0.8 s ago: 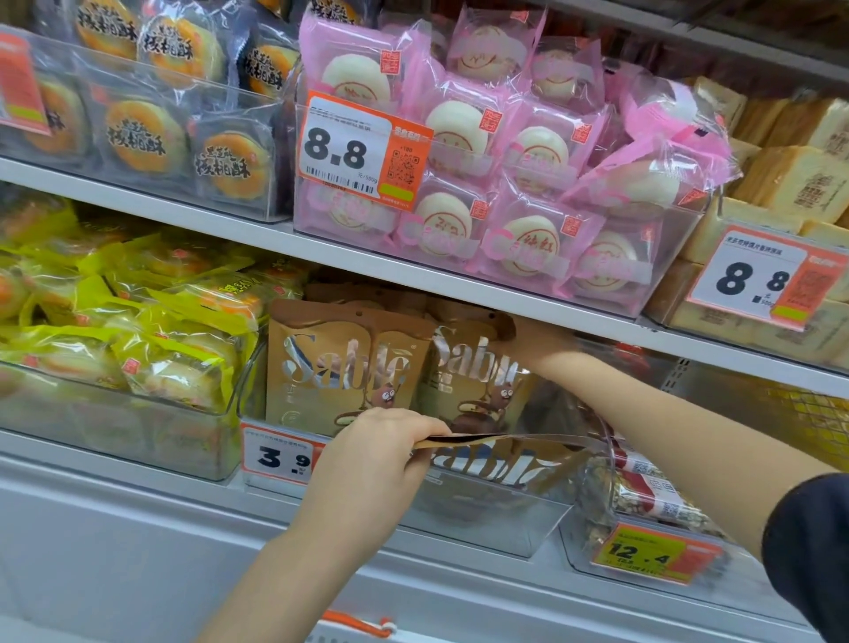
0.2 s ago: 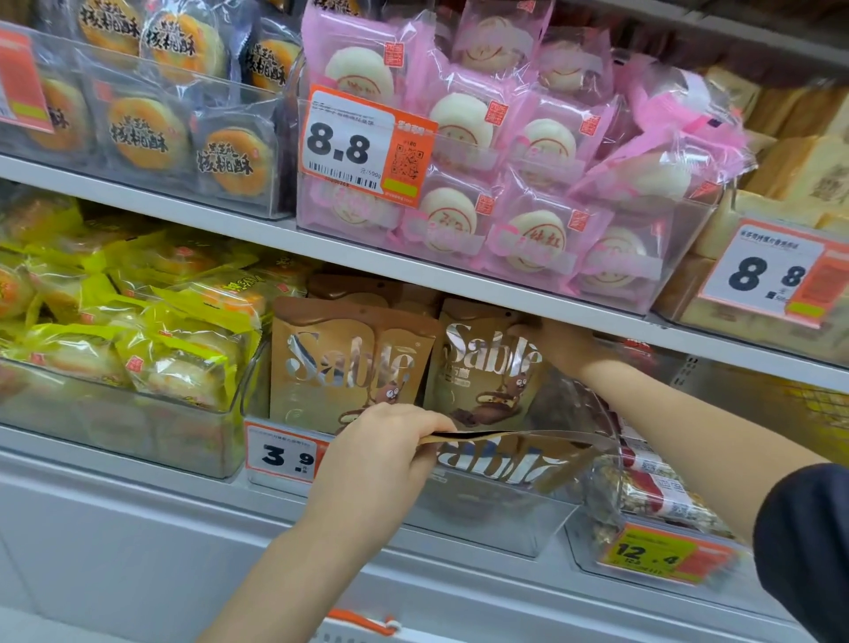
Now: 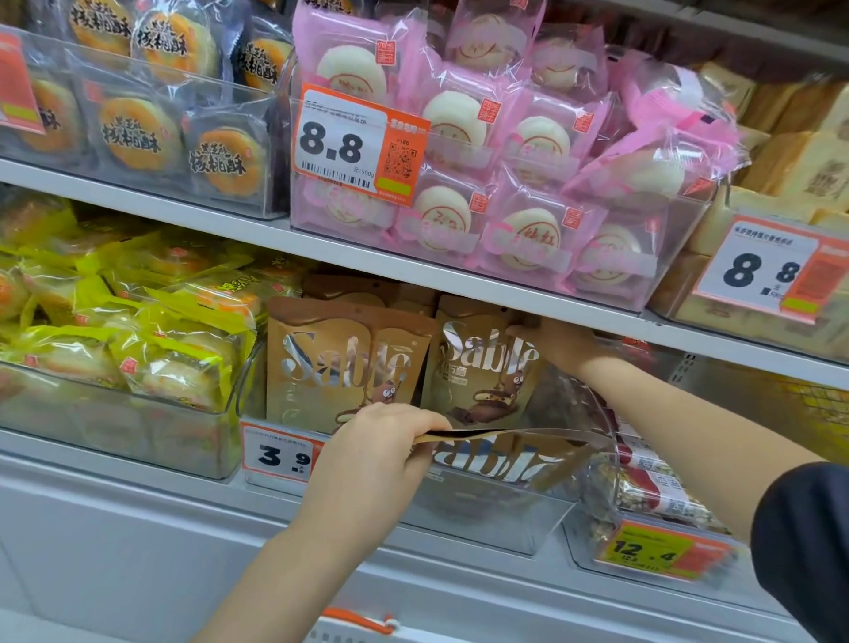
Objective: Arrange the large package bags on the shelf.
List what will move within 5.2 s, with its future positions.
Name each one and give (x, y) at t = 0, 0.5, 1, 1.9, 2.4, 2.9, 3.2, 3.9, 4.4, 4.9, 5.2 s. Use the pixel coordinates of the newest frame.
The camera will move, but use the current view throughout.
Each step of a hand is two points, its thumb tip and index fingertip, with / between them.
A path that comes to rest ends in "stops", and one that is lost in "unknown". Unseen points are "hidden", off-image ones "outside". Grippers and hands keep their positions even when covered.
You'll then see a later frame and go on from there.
brown Sablé cookie pouch: (496, 473) (492, 473) (492, 470) (490, 464) (500, 468) (481, 457) (476, 447) (487, 404) stops
brown Sablé cookie pouch: hidden hidden hidden (498, 403) (490, 377) (487, 375) (497, 364) hidden hidden hidden hidden
left hand: (434, 427)/(461, 416) (429, 427)/(446, 402) (443, 428)/(413, 412) (437, 435)/(443, 437) (450, 445)/(458, 438) (408, 420)/(415, 414) (407, 409)/(396, 423) (404, 395)/(417, 364) (351, 382)/(367, 374) (319, 378)/(267, 347) (336, 388)/(258, 321)
right hand: (504, 330)/(505, 323) (539, 357)/(532, 358) (537, 410)/(505, 382) (514, 369)/(478, 387) (528, 349)/(522, 332) (533, 352)/(517, 313) (573, 397)/(547, 379) (558, 366)/(557, 331) (496, 387)/(472, 354) (416, 319)/(407, 299) (419, 308)/(414, 309)

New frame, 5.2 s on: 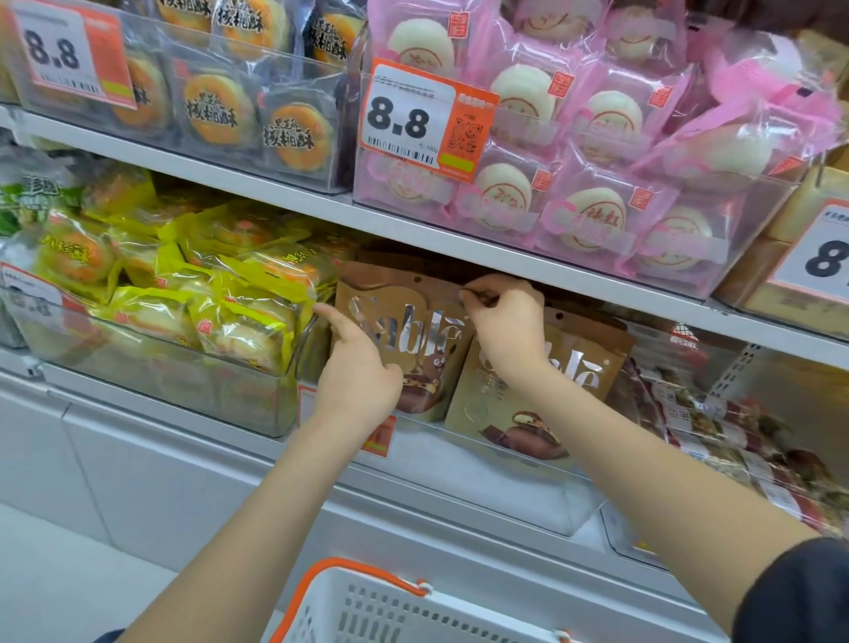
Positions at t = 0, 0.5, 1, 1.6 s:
left hand: (385, 361)/(316, 292) (391, 367)/(368, 291) (398, 367)/(378, 303) (415, 376)/(405, 330)
right hand: (469, 287)/(463, 288) (473, 292)/(467, 290) (495, 335)/(492, 302) (526, 423)/(481, 428)

